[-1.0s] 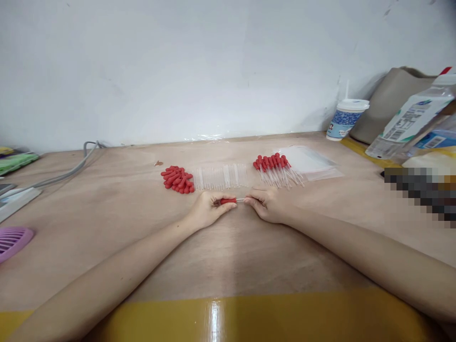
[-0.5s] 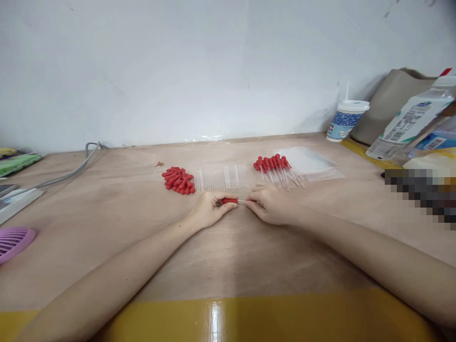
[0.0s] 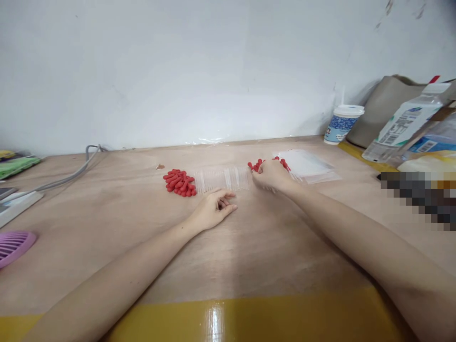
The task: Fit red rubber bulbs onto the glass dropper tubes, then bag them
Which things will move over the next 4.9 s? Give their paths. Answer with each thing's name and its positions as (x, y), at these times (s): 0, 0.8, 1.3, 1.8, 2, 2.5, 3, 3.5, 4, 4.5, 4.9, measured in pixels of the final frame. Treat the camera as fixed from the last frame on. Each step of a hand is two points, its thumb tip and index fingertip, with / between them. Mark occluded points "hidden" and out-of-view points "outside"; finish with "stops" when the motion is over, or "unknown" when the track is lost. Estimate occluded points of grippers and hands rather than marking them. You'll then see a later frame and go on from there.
red rubber bulb: hidden hidden hidden (171, 166) (174, 167) (166, 169) (161, 168) (152, 168) (228, 193) stops
glass dropper tube: hidden hidden (246, 176) (249, 190) (248, 190) (248, 190) (248, 189) (248, 189) (245, 193) (243, 193) (242, 196)
left hand: (236, 206)/(237, 198) (236, 207)/(237, 203) (238, 207)/(237, 209) (167, 160)/(169, 158) (174, 166)/(177, 166) (166, 172)/(173, 171) (168, 171)/(168, 168) (148, 163)/(150, 161) (230, 198)/(225, 196) (234, 204)/(228, 195) (233, 200)/(234, 200)

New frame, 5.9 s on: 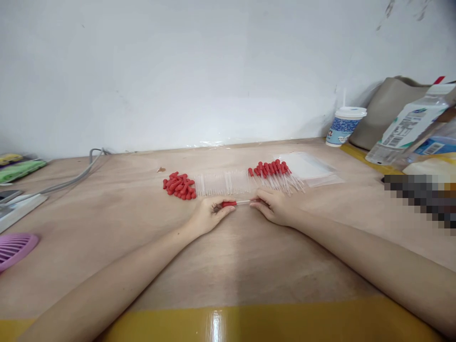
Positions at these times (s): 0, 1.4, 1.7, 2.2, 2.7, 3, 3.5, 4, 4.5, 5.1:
red rubber bulb: (229, 203) (230, 206) (228, 201) (260, 167) hidden hidden hidden hidden hidden hidden
glass dropper tube: (244, 202) (244, 205) (243, 203) (263, 179) hidden hidden hidden hidden hidden hidden
red rubber bulb: hidden hidden hidden hidden (165, 183) (165, 183) (185, 188) (207, 194) (230, 200) (228, 199)
glass dropper tube: hidden hidden hidden hidden hidden (247, 180) (254, 180) (250, 191) (249, 194) (243, 199)
left hand: (235, 208)/(238, 202) (235, 212)/(237, 206) (234, 206)/(234, 201) (232, 209)/(232, 200) (232, 209)/(232, 202) (212, 185)/(211, 184) unknown
right hand: (252, 203)/(253, 205) (250, 205)/(250, 210) (249, 205)/(249, 209) (258, 173)/(262, 181) (250, 177)/(255, 180) (249, 183)/(251, 180) (261, 185)/(260, 182) (260, 194)/(255, 193) (256, 198)/(252, 197) (251, 204)/(246, 203)

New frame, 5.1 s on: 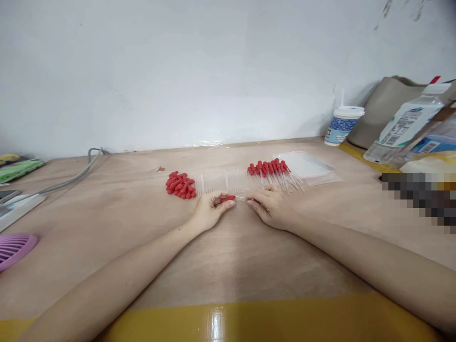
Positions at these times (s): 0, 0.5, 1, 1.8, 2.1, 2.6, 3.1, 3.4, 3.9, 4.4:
red rubber bulb: (228, 198) (233, 206) (230, 206) (230, 205) (229, 205) (229, 204) (239, 191) (257, 167) hidden hidden
glass dropper tube: (243, 198) (245, 204) (243, 204) (244, 203) (242, 204) (241, 203) (254, 191) (262, 182) hidden hidden
left hand: (236, 203)/(234, 197) (239, 210)/(241, 211) (239, 210)/(240, 208) (239, 209)/(238, 206) (238, 211)/(238, 204) (237, 210)/(238, 203) (232, 202)/(235, 197) (238, 210)/(230, 216) (236, 210)/(236, 208) (235, 210)/(236, 211)
right hand: (251, 202)/(246, 202) (250, 205)/(248, 210) (250, 205)/(249, 209) (250, 203)/(249, 207) (246, 205)/(247, 210) (243, 203)/(248, 212) (261, 189)/(260, 194) (263, 168)/(264, 168) (255, 179)/(258, 179) (257, 179)/(257, 178)

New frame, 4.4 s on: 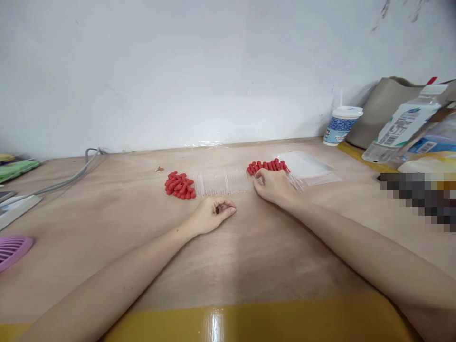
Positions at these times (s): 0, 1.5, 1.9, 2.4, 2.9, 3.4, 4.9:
red rubber bulb: hidden (163, 164) (214, 187) (224, 200) (230, 205) (226, 201) (258, 167)
glass dropper tube: hidden (258, 192) (249, 190) (238, 200) (240, 204) (240, 200) (262, 181)
left hand: (235, 210)/(236, 212) (170, 155)/(162, 164) (213, 187)/(216, 181) (231, 203)/(232, 202) (234, 209)/(236, 208) (232, 206)/(232, 200) (235, 211)/(221, 218)
right hand: (257, 179)/(257, 178) (264, 196)/(268, 198) (257, 196)/(250, 193) (248, 202)/(241, 202) (248, 204)/(241, 208) (250, 200)/(246, 201) (262, 171)/(265, 180)

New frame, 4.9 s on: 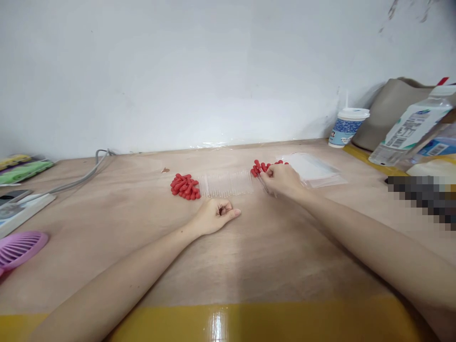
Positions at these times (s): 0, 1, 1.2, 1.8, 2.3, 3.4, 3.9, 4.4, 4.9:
red rubber bulb: hidden hidden hidden hidden hidden hidden (176, 176) (200, 186) (231, 199)
glass dropper tube: hidden hidden hidden hidden hidden (256, 173) (257, 188) (255, 191) (249, 196)
left hand: (240, 211)/(226, 219) (240, 213)/(226, 220) (240, 213)/(226, 220) (241, 214)/(226, 220) (240, 213)/(225, 220) (232, 205)/(223, 211) (179, 173)/(174, 174) unknown
right hand: (266, 173)/(270, 181) (257, 174)/(264, 181) (253, 176)/(260, 182) (254, 172)/(258, 177) (266, 173)/(269, 176) (258, 177)/(259, 179) (265, 194)/(258, 189) (266, 194)/(260, 194) (259, 199)/(253, 198)

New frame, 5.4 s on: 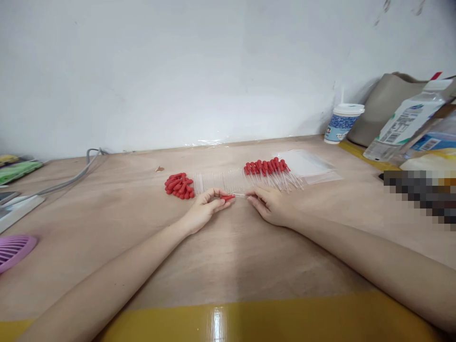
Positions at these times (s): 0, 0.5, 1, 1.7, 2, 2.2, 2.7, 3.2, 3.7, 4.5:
red rubber bulb: (228, 197) (228, 196) (228, 200) (229, 205) (230, 208) (230, 208) (237, 191) (257, 162) hidden hidden
glass dropper tube: (242, 195) (241, 195) (240, 201) (242, 203) (243, 207) (243, 208) (249, 196) (263, 176) hidden hidden
left hand: (226, 200)/(226, 195) (227, 199)/(228, 195) (233, 204)/(232, 201) (236, 210)/(236, 207) (238, 213)/(238, 209) (238, 213)/(238, 208) (232, 206)/(230, 195) (232, 211)/(227, 213) (232, 211)/(227, 214) (223, 196)/(221, 199)
right hand: (252, 198)/(246, 197) (250, 200)/(246, 201) (248, 202)/(246, 207) (252, 203)/(250, 206) (249, 207)/(249, 210) (246, 208)/(247, 212) (253, 198)/(252, 202) (259, 168)/(262, 173) (248, 175)/(251, 178) (257, 186)/(251, 182)

